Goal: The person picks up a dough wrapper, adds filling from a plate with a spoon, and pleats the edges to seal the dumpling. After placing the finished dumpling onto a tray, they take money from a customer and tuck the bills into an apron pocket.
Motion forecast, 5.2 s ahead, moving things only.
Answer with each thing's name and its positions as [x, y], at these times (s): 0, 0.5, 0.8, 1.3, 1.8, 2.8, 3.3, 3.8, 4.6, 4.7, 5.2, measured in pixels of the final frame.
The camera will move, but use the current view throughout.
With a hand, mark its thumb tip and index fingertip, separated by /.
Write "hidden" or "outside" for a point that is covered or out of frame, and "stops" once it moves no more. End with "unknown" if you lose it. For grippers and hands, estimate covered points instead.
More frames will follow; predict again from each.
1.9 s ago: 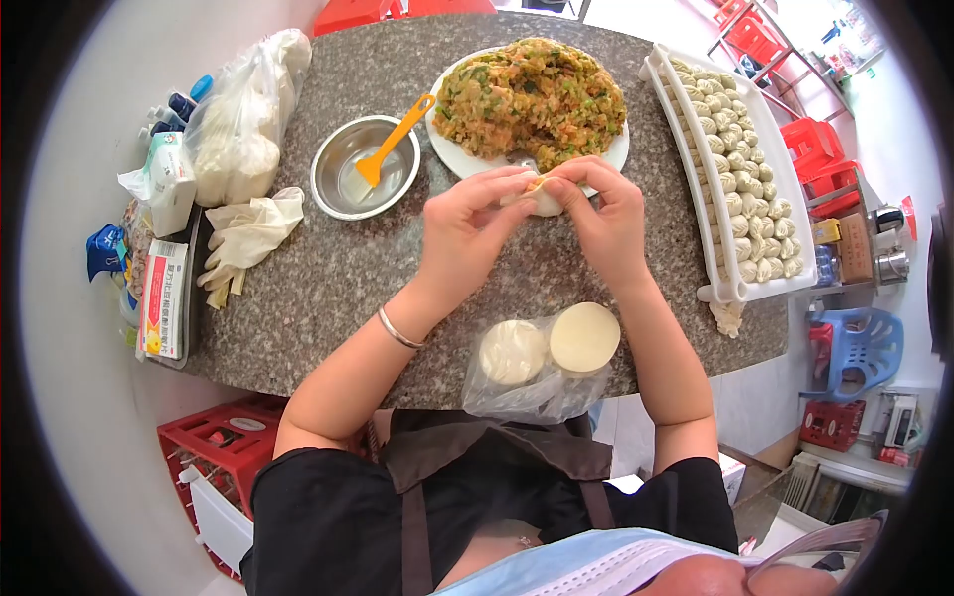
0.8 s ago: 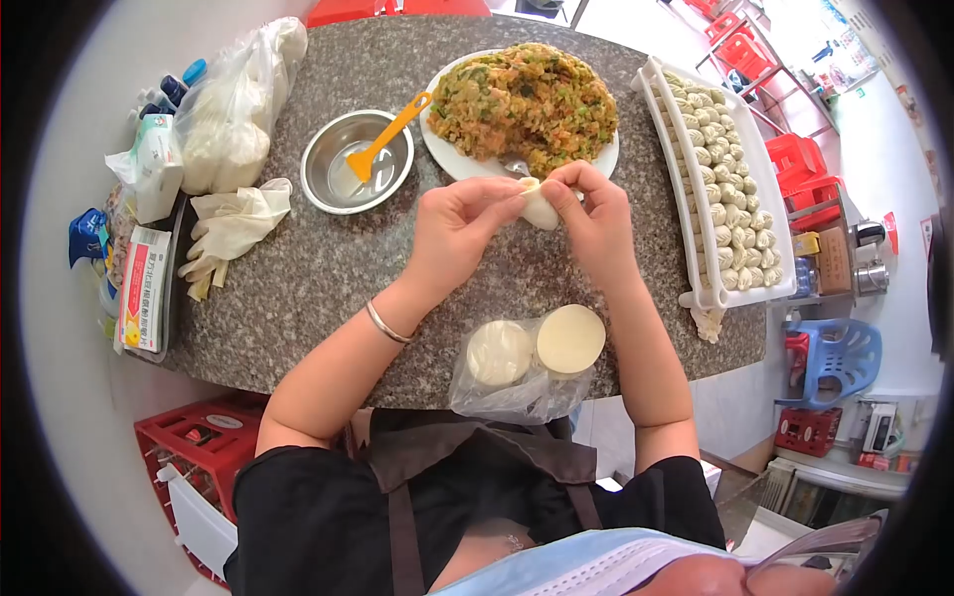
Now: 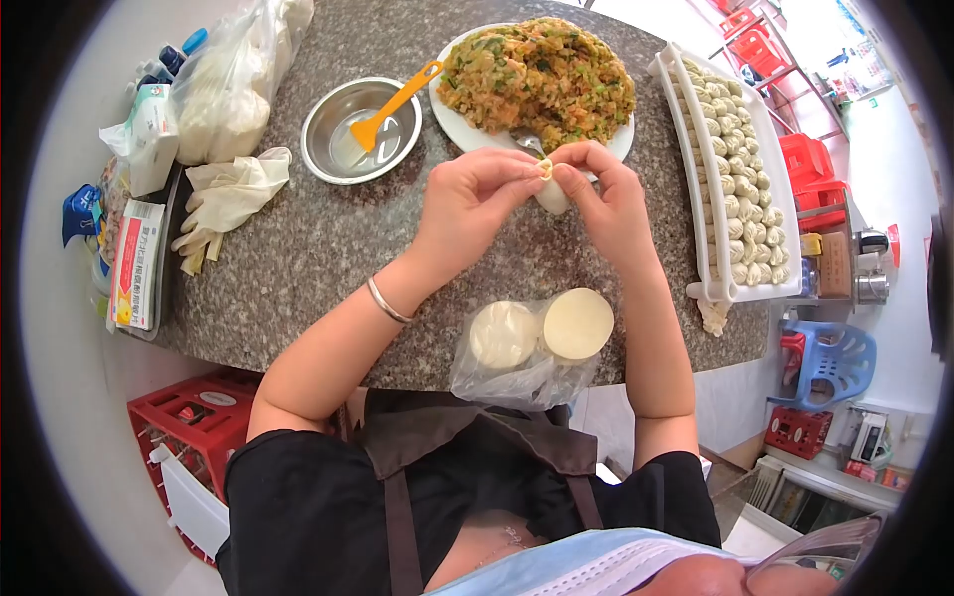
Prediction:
pleated dumpling: [552, 191] [548, 196] [547, 196] [545, 189] [541, 192] [702, 169] [772, 197] hidden hidden hidden hidden
round dumpling wrapper: hidden hidden hidden hidden hidden hidden [590, 330] [578, 331] [547, 234] [540, 226] [504, 195]
metal spoon: [546, 153] [546, 153] [546, 153] [546, 153] [546, 153] [546, 153] [546, 153] [546, 153] [580, 188] [567, 189] [558, 186]
left hand: [533, 185]/[540, 171] [533, 182]/[536, 171] [537, 184]/[542, 176] [528, 175]/[537, 171] [533, 177]/[542, 165] [589, 251]/[597, 218] [584, 316]/[590, 300] [582, 315]/[586, 300] [536, 220]/[553, 215] [523, 215]/[540, 208] [476, 180]/[509, 176]
right hand: [557, 171]/[555, 171] [558, 170]/[559, 168] [556, 173]/[559, 171] [552, 168]/[556, 167] [552, 170]/[557, 168] [696, 192]/[699, 158] [771, 202]/[768, 190] [695, 199]/[692, 172] [610, 229]/[603, 206] [602, 226]/[594, 201] [599, 224]/[589, 203]

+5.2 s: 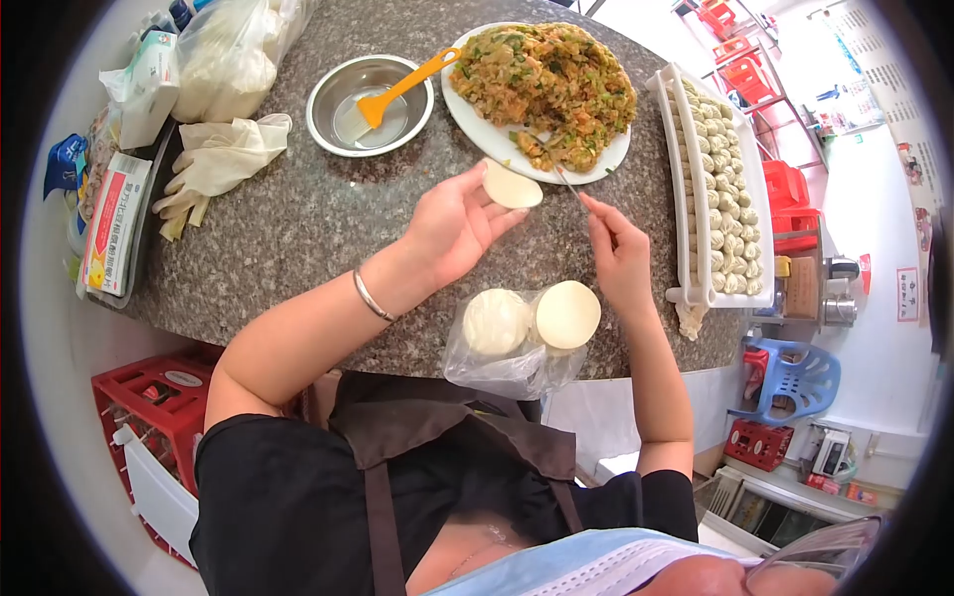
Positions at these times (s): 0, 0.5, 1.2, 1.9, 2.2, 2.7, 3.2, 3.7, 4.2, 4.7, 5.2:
round dumpling wrapper: [510, 185] [502, 178] [496, 169] [475, 153] [470, 187] [479, 124] [478, 99] [502, 119] [530, 153] [532, 166] [537, 167]
metal spoon: [566, 180] [541, 189] [536, 187] [570, 175] [566, 223] [590, 169] [543, 166] [566, 164] [594, 164] stops
left hand: [485, 166]/[515, 167] [470, 149]/[503, 149] [458, 121]/[504, 141] [459, 116]/[491, 128] [508, 160]/[497, 168] [488, 127]/[496, 113] [475, 107]/[476, 78] [498, 131]/[496, 97] [524, 174]/[530, 152] [524, 185]/[525, 167] [524, 181]/[525, 157]
right hand: [595, 222]/[587, 201] [590, 235]/[580, 211] [599, 233]/[584, 205] [615, 230]/[605, 207] [620, 257]/[608, 243] [616, 215]/[606, 197] [520, 170]/[521, 154] [541, 141]/[538, 130] [552, 155]/[547, 151] [552, 164]/[549, 162] [553, 167]/[552, 166]

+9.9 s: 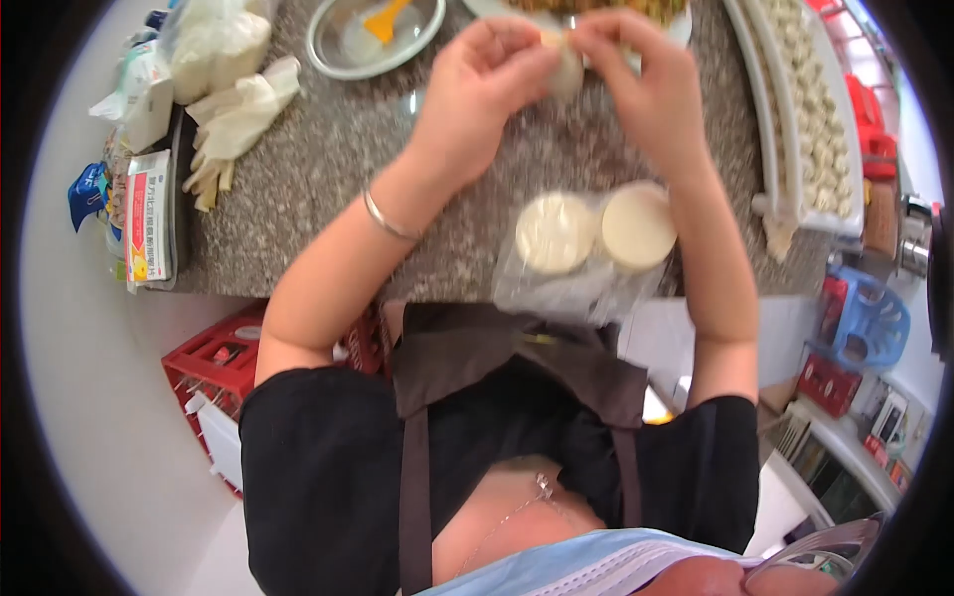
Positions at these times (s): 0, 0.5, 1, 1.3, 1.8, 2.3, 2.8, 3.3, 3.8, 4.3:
round dumpling wrapper: [562, 67] [566, 60] [571, 53] [574, 49] [582, 48] [852, 102] hidden hidden hidden hidden
round dumpling wrapper: hidden hidden hidden hidden hidden [658, 231] [665, 230] [563, 84] [565, 97] [545, 73]

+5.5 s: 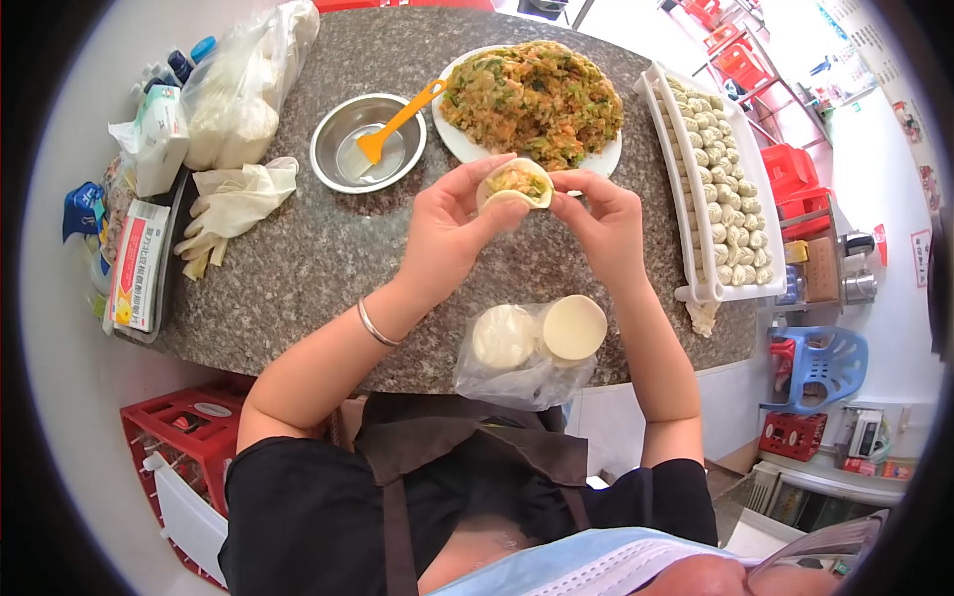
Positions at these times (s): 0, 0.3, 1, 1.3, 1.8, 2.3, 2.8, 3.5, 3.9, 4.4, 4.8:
round dumpling wrapper: [516, 186] [511, 186] [522, 199] [521, 199] [519, 203] [519, 206] [523, 207] [529, 213] [534, 217] [535, 220] [525, 213]
left hand: [517, 202]/[512, 158] [511, 203]/[511, 171] [523, 216]/[527, 193] [524, 210]/[512, 185] [523, 211]/[516, 188] [519, 210]/[519, 187] [519, 210]/[517, 190] [517, 212]/[520, 201] [519, 212]/[522, 203] [519, 216]/[526, 206] [513, 208]/[518, 197]
right hand: [547, 199]/[545, 179] [543, 183]/[538, 176] [546, 197]/[542, 196] [549, 195]/[548, 191] [545, 199]/[546, 195] [543, 200]/[545, 198] stops

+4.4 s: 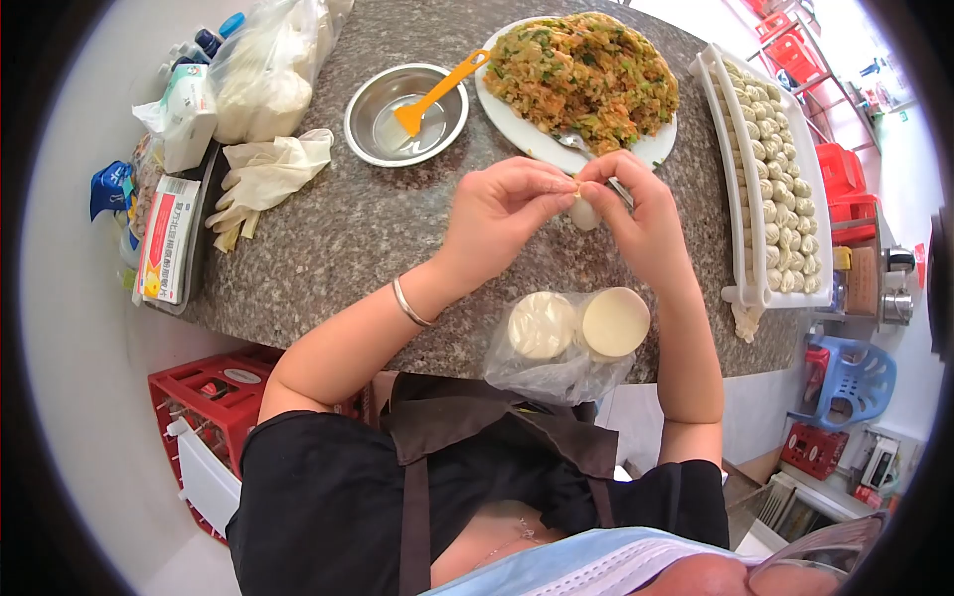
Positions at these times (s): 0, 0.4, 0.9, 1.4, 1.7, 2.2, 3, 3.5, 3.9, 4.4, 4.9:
round dumpling wrapper: [583, 206] [571, 196] [560, 197] [576, 192] [579, 194] [820, 172] hidden hidden hidden hidden hidden
round dumpling wrapper: hidden hidden hidden hidden hidden [632, 329] [568, 207] [563, 218] [557, 212] [535, 179] [529, 177]
metal spoon: [610, 179] [610, 179] [610, 179] [610, 179] [610, 179] [611, 179] [613, 179] [625, 179] [629, 174] [618, 163] [582, 195]
left hand: [565, 200]/[573, 190] [559, 190]/[565, 179] [553, 185]/[558, 175] [549, 175]/[578, 176] [558, 170]/[577, 166] [618, 321]/[632, 293] [560, 195]/[561, 183] [561, 212]/[577, 203] [550, 194]/[572, 194] [505, 134]/[544, 144] [504, 140]/[537, 142]
right hand: [591, 181]/[592, 179] [584, 182]/[587, 179] [573, 187]/[580, 182] [606, 170]/[601, 164] [606, 200]/[607, 154] [818, 161]/[824, 153] [639, 213]/[648, 178] [657, 229]/[650, 204] [659, 219]/[653, 194] [653, 208]/[644, 183] [626, 238]/[614, 211]

